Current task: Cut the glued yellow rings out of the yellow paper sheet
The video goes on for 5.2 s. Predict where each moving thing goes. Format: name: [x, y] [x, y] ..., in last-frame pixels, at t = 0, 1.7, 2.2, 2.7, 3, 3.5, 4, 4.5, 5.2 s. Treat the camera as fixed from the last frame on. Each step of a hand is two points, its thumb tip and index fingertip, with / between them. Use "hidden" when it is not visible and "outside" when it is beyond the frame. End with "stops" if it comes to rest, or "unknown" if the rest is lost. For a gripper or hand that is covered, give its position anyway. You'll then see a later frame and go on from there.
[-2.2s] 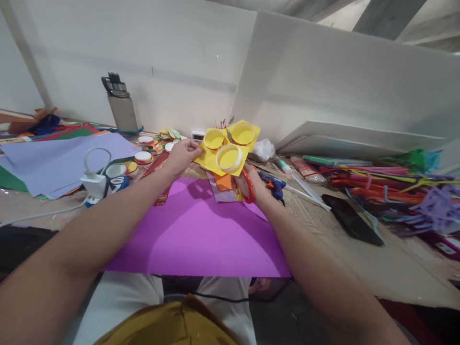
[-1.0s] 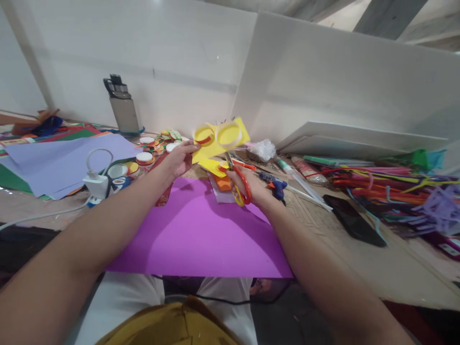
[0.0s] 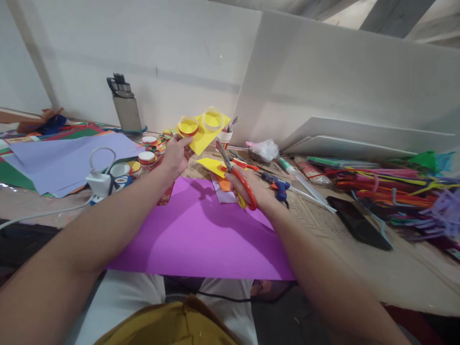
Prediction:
red-handled scissors: [235, 174] [236, 173] [238, 173] [237, 173] [240, 176] [253, 162] [254, 160] [256, 162] [250, 165]
yellow paper piece with red-sided ring: [188, 127] [205, 137] [211, 145] [213, 150] [215, 153] [216, 152] [213, 159] [197, 143] [204, 142]
yellow paper piece with white ring: [212, 120] [233, 131] [239, 140] [240, 146] [237, 154] [230, 168] stops
left hand: [195, 138]/[189, 131] [214, 152]/[210, 142] [219, 158]/[216, 149] [221, 163]/[220, 153] [221, 166]/[221, 155] [227, 165]/[225, 156] [218, 161]/[216, 152] [202, 142]/[195, 138] [206, 142]/[200, 138]
right hand: [224, 174]/[230, 181] [224, 174]/[230, 178] [224, 174]/[227, 174] [223, 174]/[230, 175] [225, 172]/[232, 177] [231, 167]/[239, 156] [234, 168]/[240, 155] [242, 160]/[248, 150] [234, 166]/[239, 157]

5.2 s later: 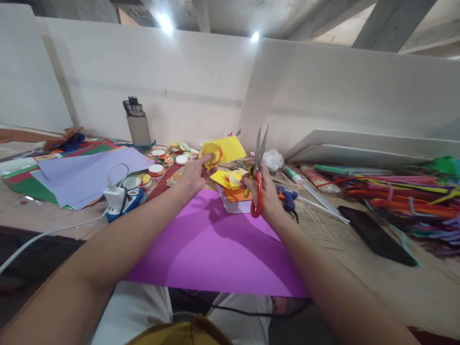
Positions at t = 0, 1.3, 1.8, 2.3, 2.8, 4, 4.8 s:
red-handled scissors: [257, 175] [241, 186] [241, 186] [241, 185] stops
yellow paper piece with red-sided ring: [211, 154] [219, 160] [218, 159] [220, 160] stops
left hand: [213, 154]/[208, 151] [225, 159]/[217, 154] [224, 158]/[217, 154] [224, 161]/[218, 155] [224, 162]/[218, 160] [229, 164]/[222, 159] [230, 163]/[223, 152]
right hand: [241, 177]/[246, 168] [229, 185]/[232, 190] [228, 186]/[231, 188] [228, 184]/[232, 189] [230, 186]/[233, 190] [231, 185]/[235, 187] [230, 184]/[237, 187]

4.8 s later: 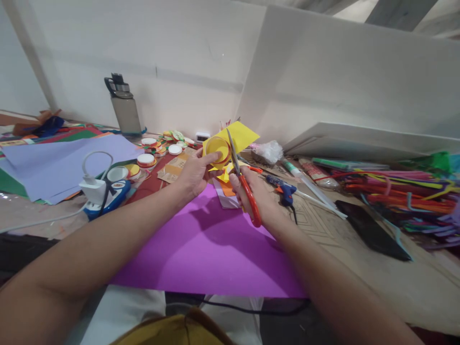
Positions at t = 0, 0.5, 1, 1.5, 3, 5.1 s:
red-handled scissors: [240, 176] [243, 176] [242, 177] [241, 178] [239, 179] [232, 181]
yellow paper piece with red-sided ring: [218, 150] [220, 152] [219, 151] [216, 150] [218, 154] [203, 148]
left hand: [226, 155]/[220, 142] [227, 158]/[224, 147] [226, 157]/[224, 148] [223, 157]/[222, 150] [226, 156]/[220, 141] [208, 146]/[201, 143]
right hand: [227, 177]/[233, 181] [230, 176]/[236, 180] [230, 177]/[236, 181] [227, 178]/[237, 185] [226, 180]/[233, 185] [222, 182]/[227, 191]

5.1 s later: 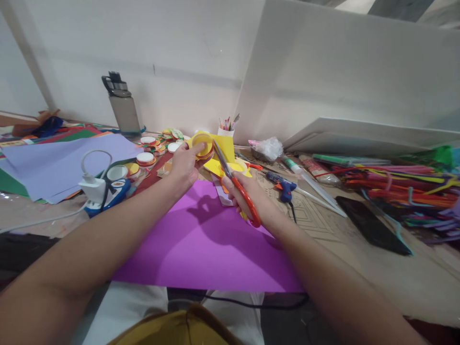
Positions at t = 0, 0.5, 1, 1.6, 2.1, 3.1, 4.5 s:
yellow paper piece with red-sided ring: [202, 146] [214, 150] [216, 152] [216, 152] stops
left hand: [207, 144]/[199, 140] [221, 150]/[216, 144] [224, 152]/[218, 145] [224, 152]/[219, 147] [225, 152]/[221, 148] [219, 152]/[218, 146] [220, 155]/[216, 149]
right hand: [221, 179]/[227, 189] [226, 174]/[231, 182] [226, 174]/[233, 181] [227, 174]/[236, 184] [224, 174]/[235, 182] [224, 174]/[234, 186] [224, 176]/[232, 186]

